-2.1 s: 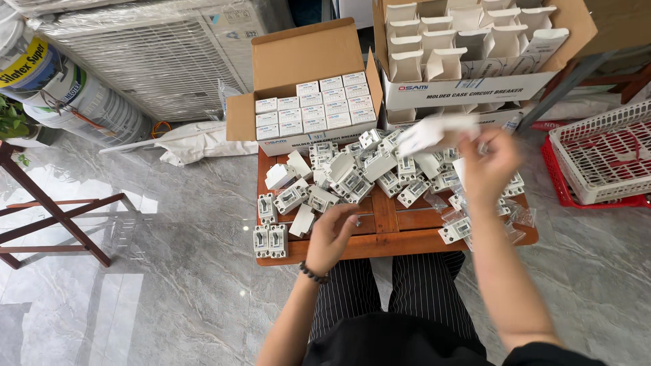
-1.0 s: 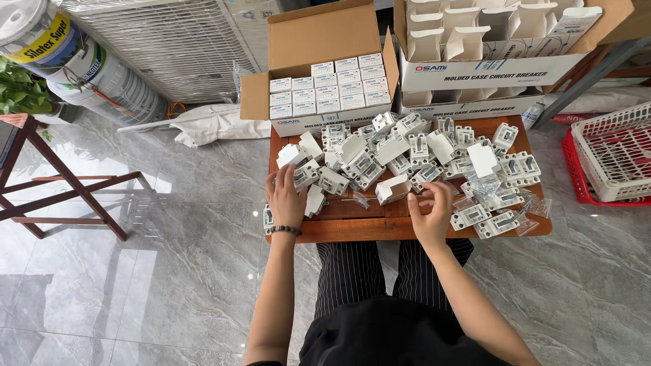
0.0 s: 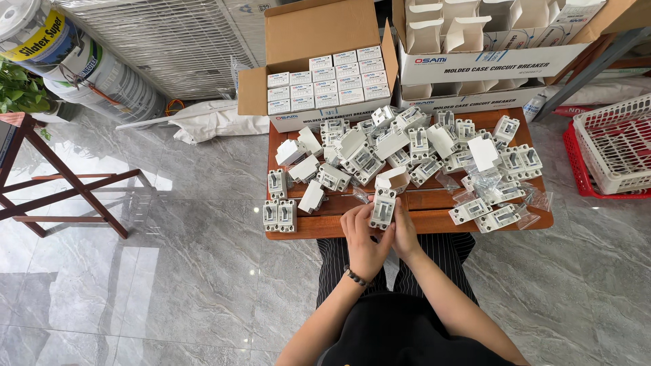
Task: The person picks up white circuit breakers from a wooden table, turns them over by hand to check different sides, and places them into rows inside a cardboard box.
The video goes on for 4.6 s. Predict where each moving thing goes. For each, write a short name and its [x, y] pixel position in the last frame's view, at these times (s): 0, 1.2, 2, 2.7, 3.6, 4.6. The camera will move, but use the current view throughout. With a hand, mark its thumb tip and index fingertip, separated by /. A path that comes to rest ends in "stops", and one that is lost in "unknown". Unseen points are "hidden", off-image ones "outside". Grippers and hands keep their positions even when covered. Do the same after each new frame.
left hand: [390, 223]/[373, 207] [371, 225]/[357, 194] [372, 225]/[367, 203] [358, 217]/[355, 198] [373, 223]/[364, 203] [369, 219]/[361, 204]
right hand: [385, 199]/[378, 187] [400, 209]/[385, 217] [413, 203]/[386, 209] [399, 217]/[397, 231] [414, 202]/[383, 221] [413, 202]/[389, 227]

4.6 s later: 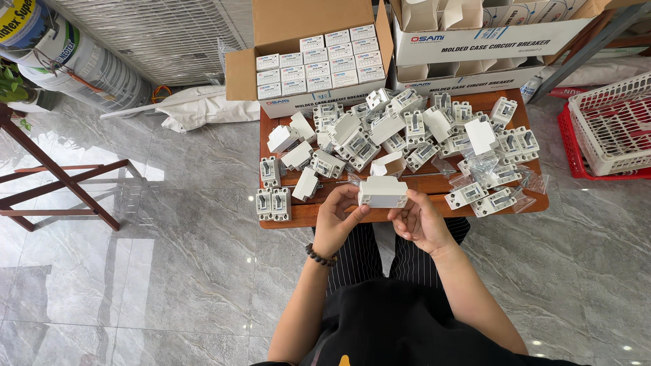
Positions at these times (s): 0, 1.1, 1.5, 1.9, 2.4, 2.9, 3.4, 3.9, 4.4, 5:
white circuit breaker: [382, 192] [387, 188] [382, 185] [386, 186] [384, 191] [379, 193] [384, 192] [378, 194] [367, 180] [400, 167]
left hand: [366, 206]/[358, 190] [365, 199]/[364, 186] [384, 196]/[367, 166] [380, 183]/[377, 163] [373, 189]/[378, 185] [390, 193]/[372, 193] [377, 188]/[373, 192] [373, 204]/[365, 177] [361, 191]/[351, 171] [388, 166]/[390, 154]
right hand: [411, 187]/[387, 212] [415, 178]/[393, 163] [406, 178]/[394, 160] [408, 180]/[393, 165] [405, 179]/[390, 174] [401, 182]/[390, 180] [402, 179]/[390, 177] [389, 191]/[388, 174] [395, 172]/[394, 164] [394, 168]/[402, 150]

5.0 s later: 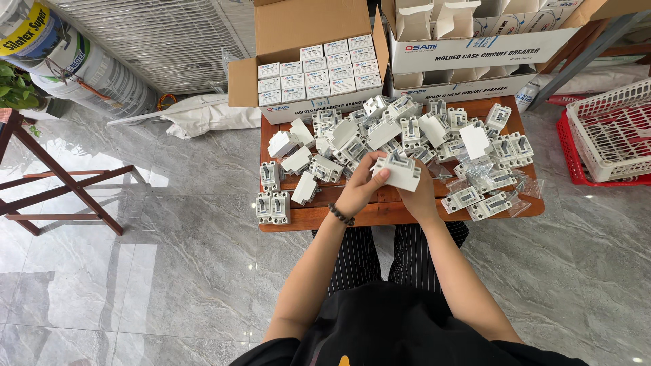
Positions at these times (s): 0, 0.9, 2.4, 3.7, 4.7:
white circuit breaker: [398, 172] [387, 164] [378, 170] hidden [378, 174]
left hand: [386, 170]/[388, 158] [382, 165]/[372, 150] [377, 174]/[375, 165] [376, 182]/[379, 174] [356, 197]/[350, 195]
right hand: [393, 173]/[400, 155] [391, 172]/[392, 157] [385, 175]/[394, 153] [390, 171]/[394, 156] [382, 220]/[382, 212]

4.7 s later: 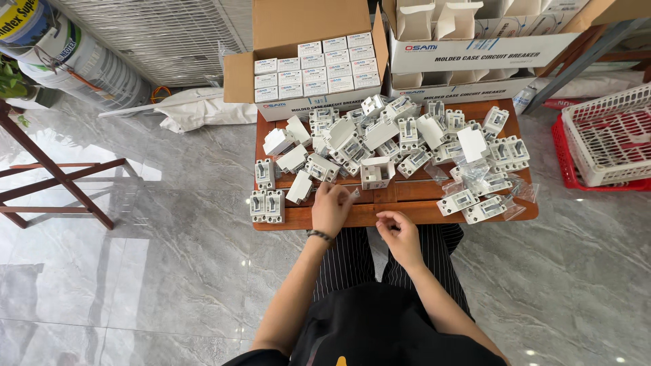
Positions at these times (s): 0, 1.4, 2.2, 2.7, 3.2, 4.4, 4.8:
small clear plastic bag of screws: [352, 195] [373, 192] [374, 188] [373, 191] [367, 193] [376, 181] [379, 173]
left hand: [353, 198]/[347, 195] [371, 192]/[371, 187] [362, 195]/[362, 182] [360, 201]/[373, 205] [368, 202]/[354, 184] [370, 174]/[366, 170] [382, 169]/[374, 171]
right hand: [379, 222]/[379, 214] [372, 200]/[375, 189] [389, 188]/[391, 177] [390, 187]/[383, 175] [376, 197]/[383, 192] [391, 179]/[390, 171] [394, 178]/[394, 165]

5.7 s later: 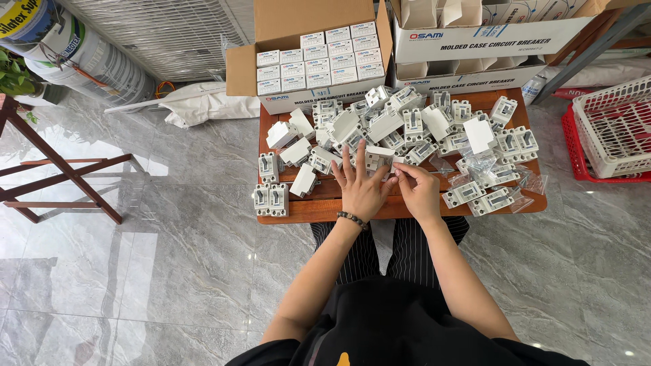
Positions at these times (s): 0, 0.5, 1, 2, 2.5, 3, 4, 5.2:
small white product box: [379, 161] [380, 162] [379, 160] [383, 163] [382, 163] [381, 164] [300, 52] [270, 60]
left hand: [398, 177]/[385, 168] [377, 176]/[369, 157] [367, 162]/[363, 151] [371, 167]/[381, 160] [370, 171]/[380, 164] [372, 172]/[379, 167] [291, 68]/[287, 45] [318, 55]/[297, 40]
right hand: [398, 168]/[394, 160] [398, 169]/[411, 152] [387, 163]/[388, 158] [389, 165]/[388, 159] [388, 170]/[385, 165] [385, 171]/[385, 169] [380, 196]/[386, 171] [384, 197]/[381, 187]

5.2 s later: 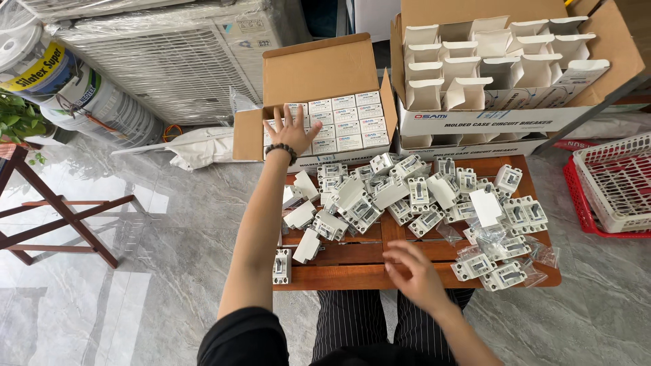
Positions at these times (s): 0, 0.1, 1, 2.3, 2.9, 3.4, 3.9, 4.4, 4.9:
small white product box: [275, 125] [274, 125] [275, 111] [276, 127] stops
small white product box: [467, 95] [467, 95] [467, 95] [497, 77] [401, 250] [400, 255] [402, 247] stops
white circuit breaker: [330, 226] [330, 226] [330, 226] [330, 226] [330, 226] [330, 226] [330, 226] [337, 231] [388, 285]
left hand: [321, 123]/[301, 107] [321, 134]/[302, 115] [281, 119]/[290, 116] [359, 314]/[368, 306] [389, 287]/[383, 257] [355, 271]/[356, 253] [333, 235]/[320, 237] [330, 237]/[327, 236] [383, 288]/[387, 280]
right hand: [387, 267]/[384, 254] [395, 250]/[391, 240] [426, 248]/[423, 237] [532, 77]/[538, 93] [415, 250]/[422, 260] [411, 257]/[421, 274] [412, 250]/[421, 266] [409, 271]/[406, 293] [401, 255]/[374, 269]

